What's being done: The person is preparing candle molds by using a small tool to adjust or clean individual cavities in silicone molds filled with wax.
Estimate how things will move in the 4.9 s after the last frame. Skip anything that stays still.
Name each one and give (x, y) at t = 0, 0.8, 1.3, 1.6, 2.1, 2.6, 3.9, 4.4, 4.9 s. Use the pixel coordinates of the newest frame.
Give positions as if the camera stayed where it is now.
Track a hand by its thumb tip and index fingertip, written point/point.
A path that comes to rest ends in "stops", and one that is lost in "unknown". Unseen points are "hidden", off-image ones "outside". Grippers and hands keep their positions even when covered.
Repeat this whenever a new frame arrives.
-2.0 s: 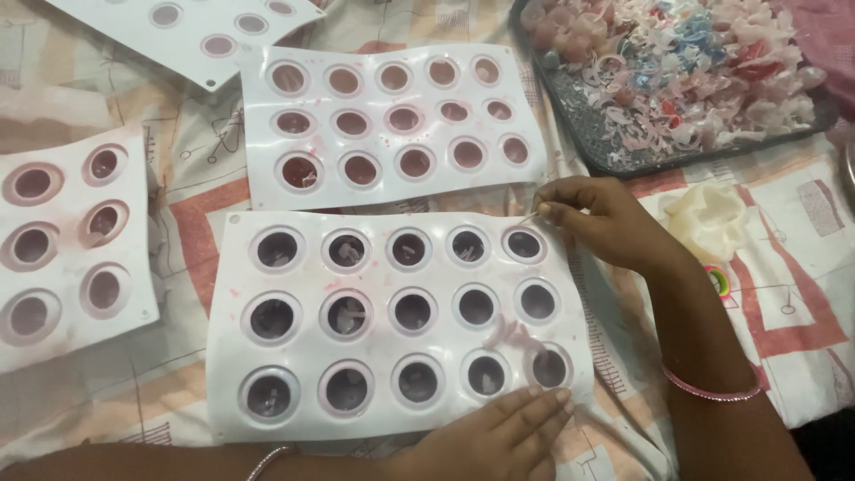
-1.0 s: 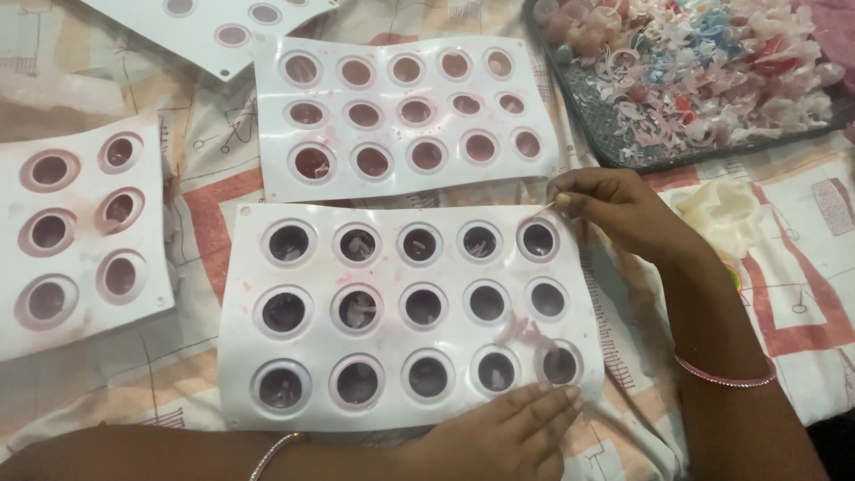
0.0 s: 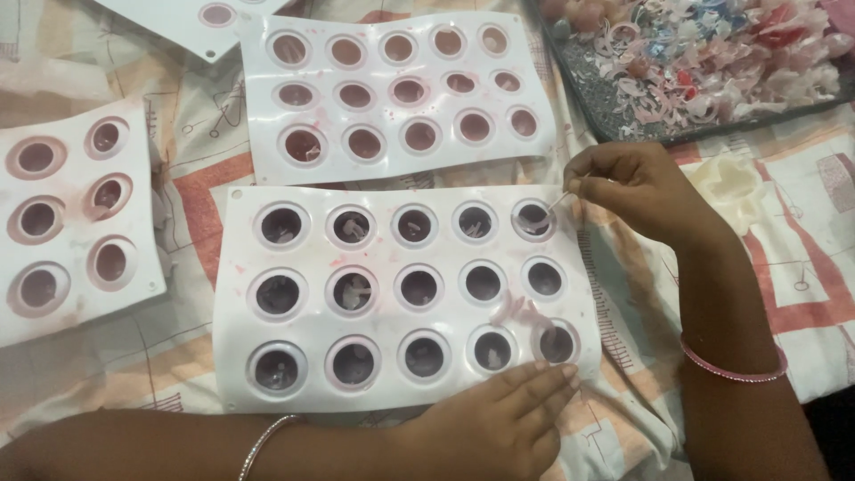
thin wooden toothpick: (558, 202) (541, 195) (527, 208) (529, 205) (530, 206) (537, 211) (577, 176) (583, 173) (584, 180)
left hand: (535, 455)/(542, 412) (538, 458)/(546, 409) (537, 459)/(544, 412) (536, 459)/(541, 411) (534, 461)/(549, 403) (531, 468)/(551, 405) (530, 461)/(541, 410) (531, 459)/(543, 408) (522, 467)/(544, 410)
right hand: (579, 190)/(567, 185) (545, 197)/(543, 192) (537, 204)/(528, 194) (537, 203)/(530, 196) (536, 203)/(534, 197) (532, 221)/(530, 212) (563, 188)/(546, 159) (571, 185)/(557, 162) (572, 192)/(565, 171)

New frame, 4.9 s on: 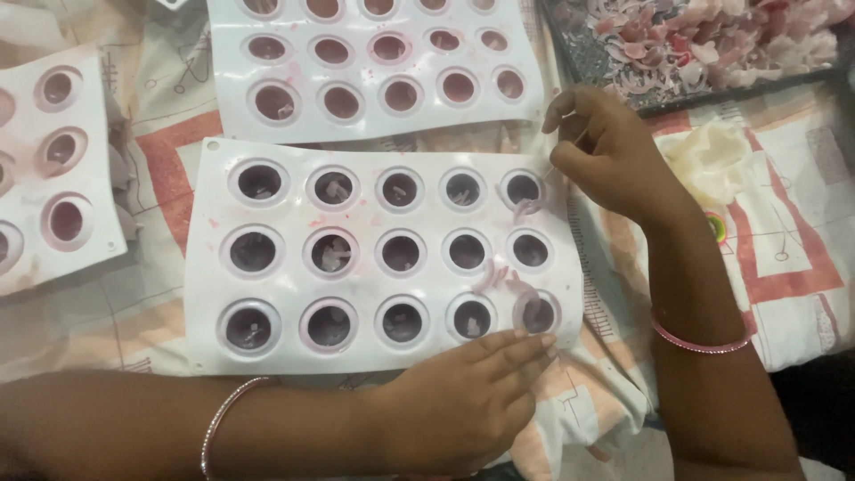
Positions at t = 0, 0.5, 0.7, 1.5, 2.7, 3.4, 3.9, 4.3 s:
thin wooden toothpick: (574, 142) (569, 159) (571, 161) (558, 169) (549, 172) (546, 194) (550, 194) (543, 204)
right hand: (562, 155)/(556, 132) (567, 163)/(560, 145) (583, 144)/(575, 132) (570, 157)/(560, 150) (558, 157)/(542, 159) (559, 180)/(545, 187) (557, 179)/(547, 186) (552, 191)/(537, 199)

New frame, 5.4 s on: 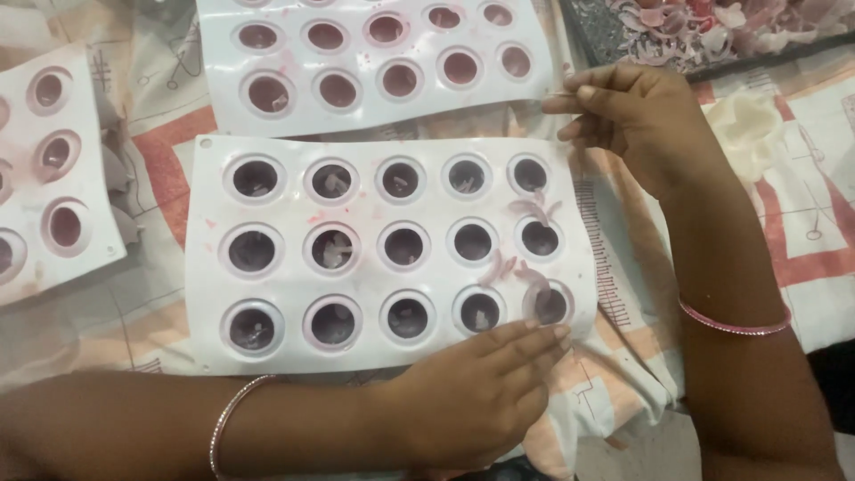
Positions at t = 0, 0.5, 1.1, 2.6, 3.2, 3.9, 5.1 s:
thin wooden toothpick: (561, 94) (592, 56) (520, 148) (567, 124) (533, 149) (521, 117) (541, 174)
left hand: (523, 422)/(536, 375) (523, 422)/(540, 372) (534, 406)/(543, 380) stops
right hand: (590, 82)/(576, 78) (622, 73)/(599, 69) (552, 142)/(535, 134) (577, 127)/(576, 120) (542, 148)/(541, 145) (541, 130)/(539, 124) (557, 170)/(552, 165)

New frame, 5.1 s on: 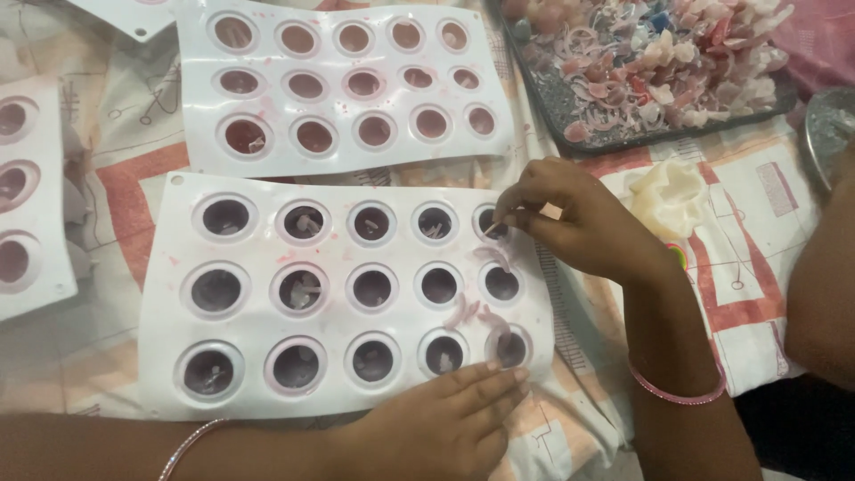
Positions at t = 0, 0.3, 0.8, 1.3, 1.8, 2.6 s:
thin wooden toothpick: (493, 226) (488, 218) (494, 234) (500, 237) (493, 223) (533, 182)
right hand: (508, 223)/(503, 218) (506, 218)/(502, 214) (509, 233)/(497, 228) (522, 238)/(504, 232) (495, 207)/(493, 221) (535, 162)/(533, 183)

